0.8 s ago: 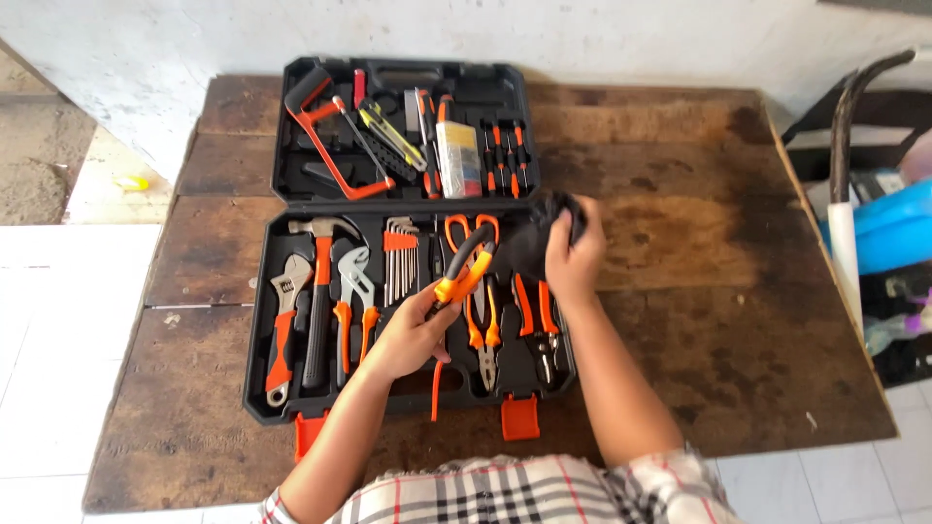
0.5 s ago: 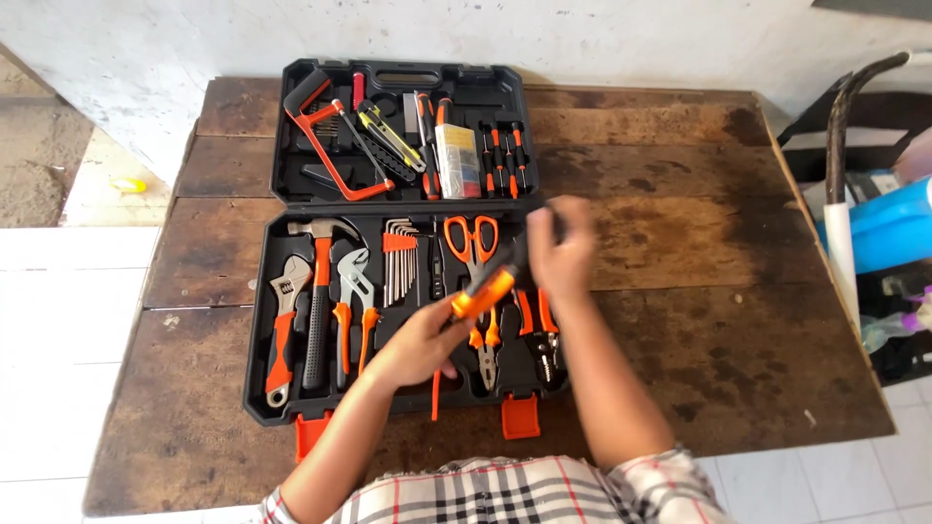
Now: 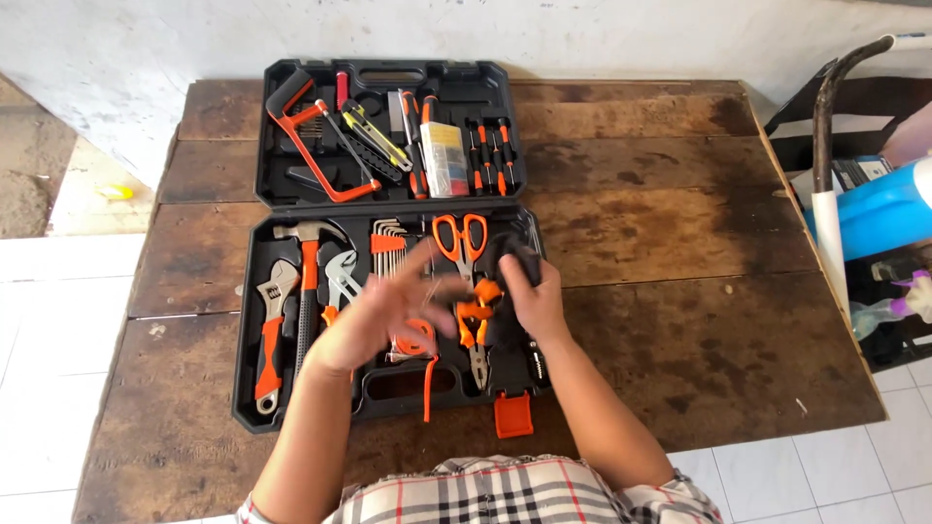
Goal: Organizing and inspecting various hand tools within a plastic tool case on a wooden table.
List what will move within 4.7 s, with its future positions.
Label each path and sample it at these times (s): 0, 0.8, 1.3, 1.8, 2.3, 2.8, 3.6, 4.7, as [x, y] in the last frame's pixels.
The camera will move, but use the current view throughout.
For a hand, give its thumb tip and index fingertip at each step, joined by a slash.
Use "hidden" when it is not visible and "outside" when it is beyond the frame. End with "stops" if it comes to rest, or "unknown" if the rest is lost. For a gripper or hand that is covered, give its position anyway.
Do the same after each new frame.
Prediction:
orange-handled needle-nose pliers: [488, 291] [470, 306] [467, 288] [455, 234] [444, 231] [454, 236] [457, 236] [449, 235]
black cloth: [515, 262] [514, 232] [591, 196] [554, 242] [562, 233] [569, 224] [585, 229] hidden
left hand: [421, 288]/[451, 268] [480, 324]/[489, 322] [480, 298]/[484, 309] [466, 234]/[474, 242] [456, 229]/[464, 235] [466, 237]/[473, 245] stops
right hand: [493, 268]/[492, 273] [501, 203]/[509, 194] [610, 178]/[586, 196] [495, 231]/[493, 221] [512, 220]/[492, 219] [509, 212]/[496, 203] [520, 219]/[512, 219] [506, 241]/[497, 224]

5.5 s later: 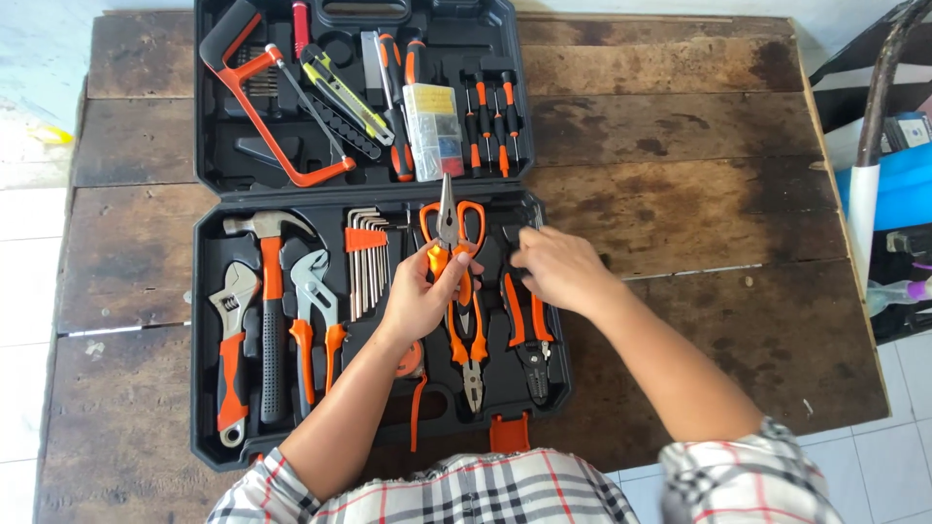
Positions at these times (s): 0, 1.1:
orange-handled needle-nose pliers: [449, 247] [467, 241]
left hand: [468, 256]/[474, 251] [428, 263]/[478, 258]
right hand: [523, 275]/[514, 251] [443, 330]/[427, 302]

